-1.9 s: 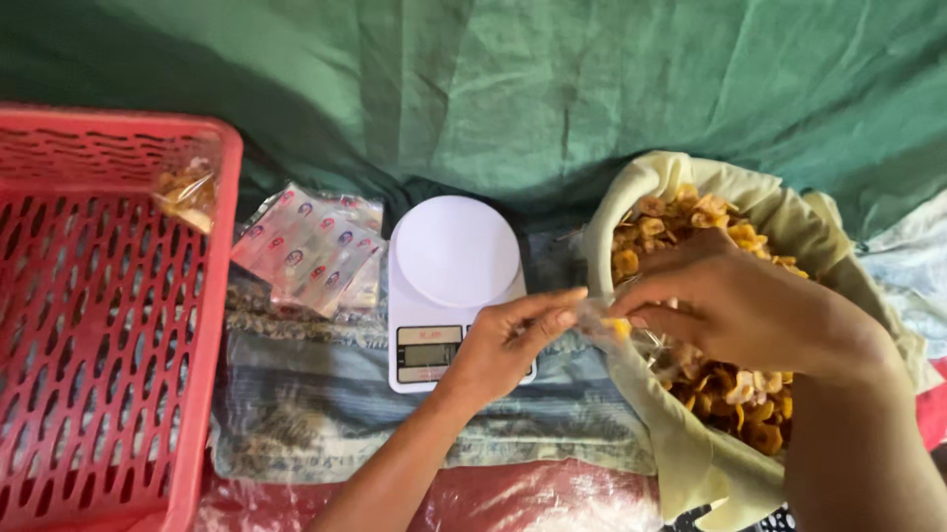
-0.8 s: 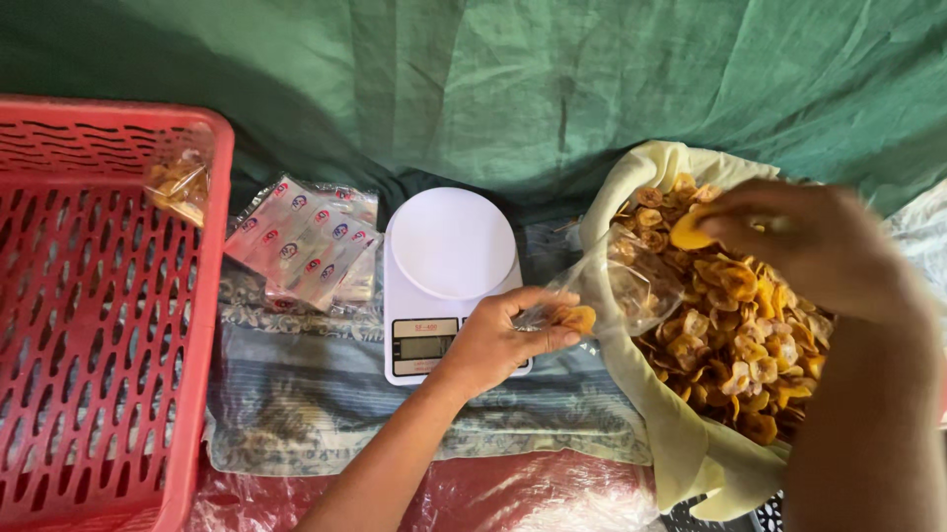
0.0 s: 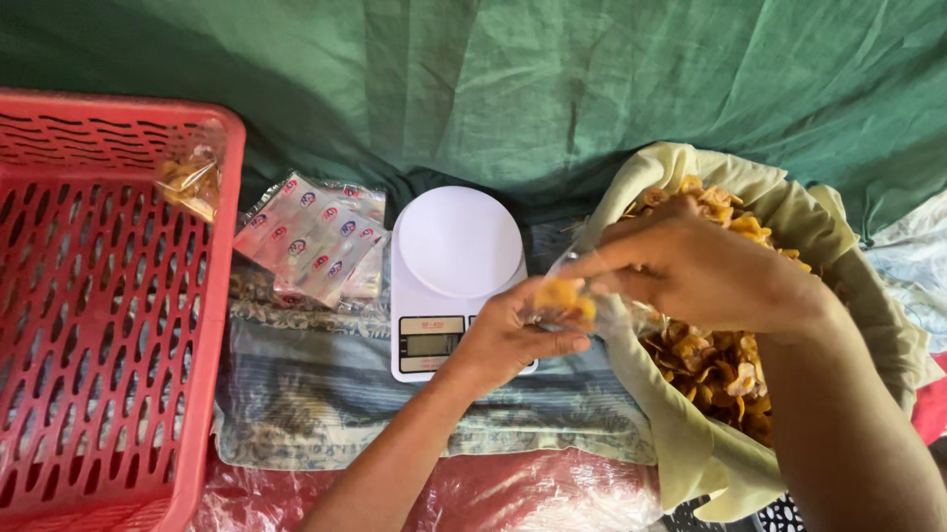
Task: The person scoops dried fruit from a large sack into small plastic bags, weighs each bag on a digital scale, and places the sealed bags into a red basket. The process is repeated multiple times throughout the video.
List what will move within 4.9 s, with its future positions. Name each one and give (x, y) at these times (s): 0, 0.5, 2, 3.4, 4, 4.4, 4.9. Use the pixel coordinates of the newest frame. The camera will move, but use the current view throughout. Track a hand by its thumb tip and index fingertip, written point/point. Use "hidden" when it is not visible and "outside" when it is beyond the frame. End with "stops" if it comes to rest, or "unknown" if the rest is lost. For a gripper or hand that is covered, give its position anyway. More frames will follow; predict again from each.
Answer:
small clear plastic bag of dried fruit: (574, 299) (577, 294) (581, 296) (586, 294) (575, 312) (605, 289) (580, 303)
yellow dried fruit slice: hidden hidden hidden (688, 214) (556, 315) hidden hidden
left hand: (582, 346)/(583, 293) (587, 348)/(591, 314) (580, 343)/(579, 314) (576, 337)/(574, 298) (574, 351)/(569, 313) (572, 348)/(531, 245) (583, 347)/(581, 313)
right hand: (608, 291)/(567, 275) (638, 280)/(614, 254) (658, 300)/(649, 279) (708, 230)/(717, 207) (592, 312)/(561, 300) (616, 268)/(586, 256) (647, 217)/(629, 202)

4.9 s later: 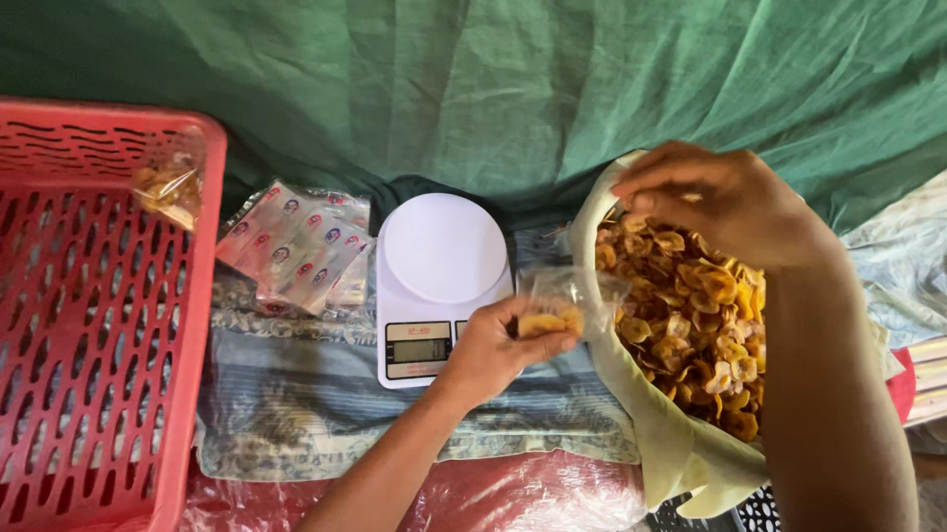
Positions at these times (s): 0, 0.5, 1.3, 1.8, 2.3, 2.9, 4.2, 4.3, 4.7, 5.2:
small clear plastic bag of dried fruit: (567, 304) (573, 303) (573, 305) (582, 299) (584, 291) (591, 298) (585, 302) (580, 298) (581, 295) (582, 312)
yellow dried fruit slice: hidden hidden hidden hidden hidden hidden hidden hidden (658, 248) (608, 313)
left hand: (570, 348)/(568, 315) (572, 346)/(559, 307) (564, 354)/(561, 303) (562, 336)/(556, 288) (563, 339)/(554, 310) (572, 346)/(566, 311) (575, 349)/(563, 302) (572, 344)/(550, 301) (573, 342)/(557, 308) (570, 345)/(561, 312)
right hand: (630, 221)/(613, 206) (649, 228)/(659, 220) (611, 298)/(614, 278) (630, 267)/(609, 244) (654, 262)/(650, 252) (706, 255)/(695, 228) (693, 276)/(722, 256) (692, 272)/(716, 255) (664, 233)/(665, 228) (619, 297)/(600, 288)

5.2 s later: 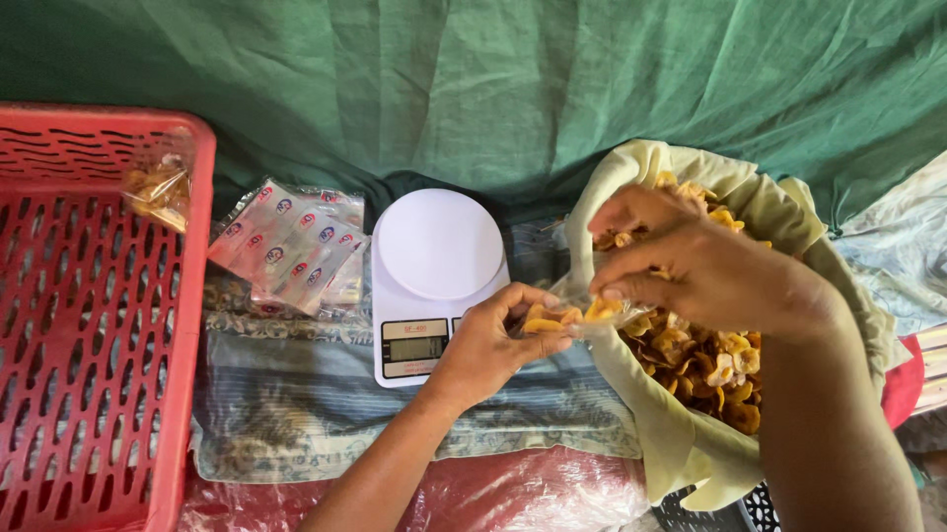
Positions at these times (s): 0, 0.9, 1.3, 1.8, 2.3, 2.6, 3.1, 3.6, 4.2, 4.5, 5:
small clear plastic bag of dried fruit: (577, 307) (574, 287) (553, 259) (566, 273) (571, 281) (576, 288) (579, 289) (568, 279) (568, 295) (559, 286) (554, 286)
yellow dried fruit slice: hidden hidden hidden hidden (659, 257) (570, 296) hidden hidden hidden hidden hidden
yellow dried fruit slice: hidden hidden hidden hidden hidden hidden hidden (649, 229) (613, 265) (598, 259) (543, 287)
left hand: (566, 342)/(557, 308) (550, 319)/(541, 292) (535, 300)/(526, 274) (550, 311)/(539, 283) (557, 317)/(548, 285) (558, 324)/(548, 290) (556, 323)/(550, 300) (549, 315)/(538, 299) (558, 333)/(550, 299) (550, 322)/(542, 293) (551, 326)/(542, 291)
right hand: (613, 292)/(594, 283) (657, 229)/(674, 218) (666, 208)/(651, 201) (624, 221)/(626, 215) (685, 254)/(681, 228) (620, 282)/(597, 261) (600, 232)/(604, 225) (663, 224)/(668, 212) (643, 278)/(630, 247) (628, 278)/(622, 242) (586, 271)/(562, 247)

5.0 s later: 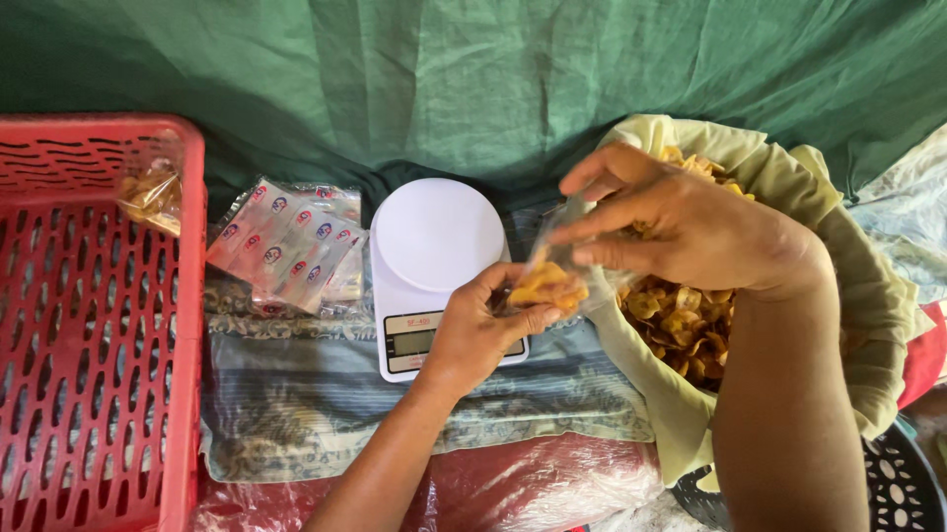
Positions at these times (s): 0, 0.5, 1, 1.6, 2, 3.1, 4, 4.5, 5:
small clear plastic bag of dried fruit: (555, 273) (535, 240) (435, 228) (436, 237) (436, 237) (450, 239) (464, 289) (456, 274) (449, 237)
pinch of dried fruit slices: hidden hidden hidden hidden hidden hidden (507, 276) (459, 273) hidden
left hand: (554, 314)/(545, 279) (416, 247)/(375, 208) (394, 239)/(368, 204) (378, 239)/(361, 208) (386, 242)/(372, 210) (450, 270)/(431, 223) (459, 248)/(452, 243) (450, 250)/(448, 238) (430, 227)/(422, 211)
right hand: (586, 257)/(561, 233) (550, 208)/(526, 192) (462, 254)/(437, 245) (548, 194)/(541, 178) (546, 198)/(539, 181) (673, 239)/(679, 226) (524, 266)/(516, 240) (480, 280)/(458, 251) (483, 200)/(476, 183)

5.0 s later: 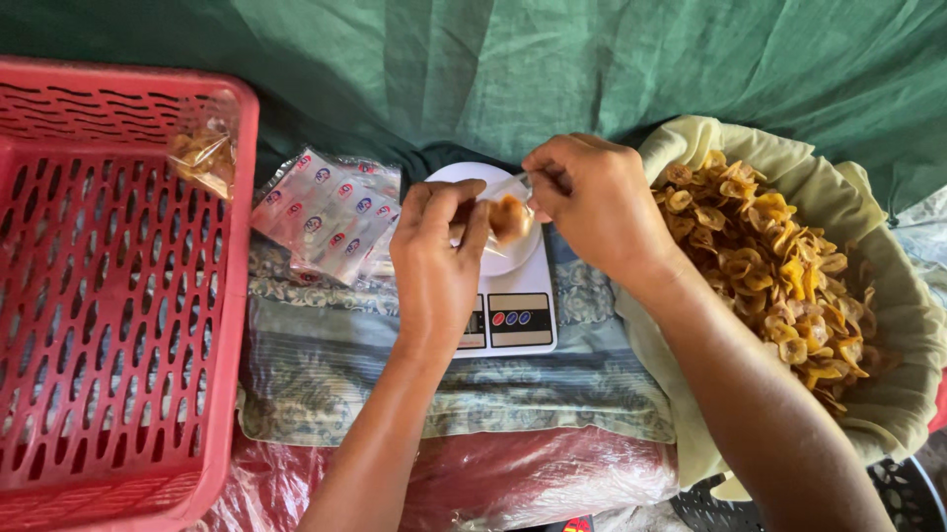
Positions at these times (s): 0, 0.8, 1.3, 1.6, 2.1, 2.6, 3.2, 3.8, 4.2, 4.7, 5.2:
left hand: (483, 206)/(478, 189) (457, 200)/(406, 161) (439, 204)/(408, 176) (452, 204)/(431, 182) (454, 206)/(439, 184) (447, 206)/(434, 183) (445, 210)/(434, 185) (449, 209)/(439, 184) (457, 210)/(446, 190) stops
right hand: (538, 184)/(533, 166) (608, 232)/(608, 181) (693, 258)/(720, 237) (700, 241)/(702, 237) (696, 233)/(684, 223) (536, 297)/(542, 287) (658, 201)/(649, 168) (652, 224)/(651, 190) (737, 236)/(705, 209) (565, 306)/(560, 290) (510, 274)/(512, 253)

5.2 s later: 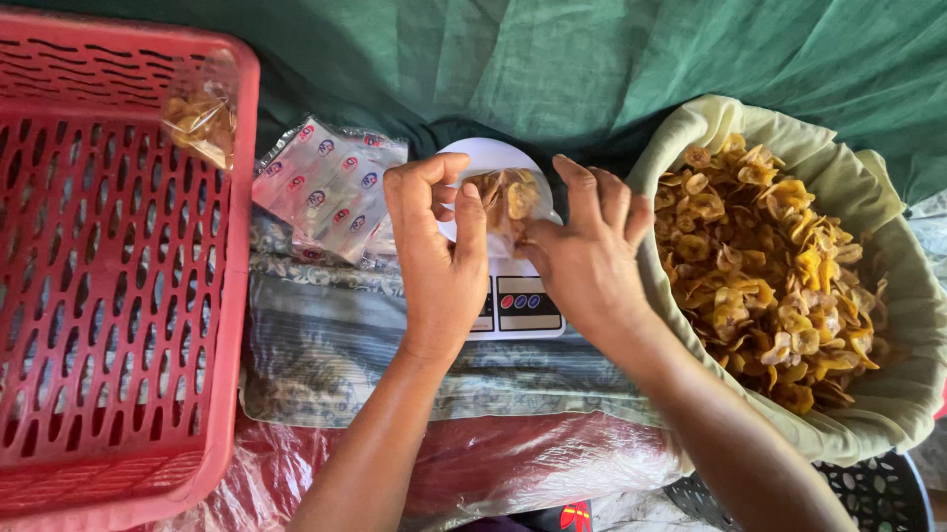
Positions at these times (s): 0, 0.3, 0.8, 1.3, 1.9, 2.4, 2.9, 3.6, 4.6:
right hand: (523, 257)/(525, 236) (745, 258)/(728, 253) (720, 210)/(727, 192) (559, 290)/(580, 287) (650, 231)/(669, 190) (655, 211)/(677, 182) (570, 286)/(554, 273) (544, 254)/(546, 230) (527, 228)/(529, 213)

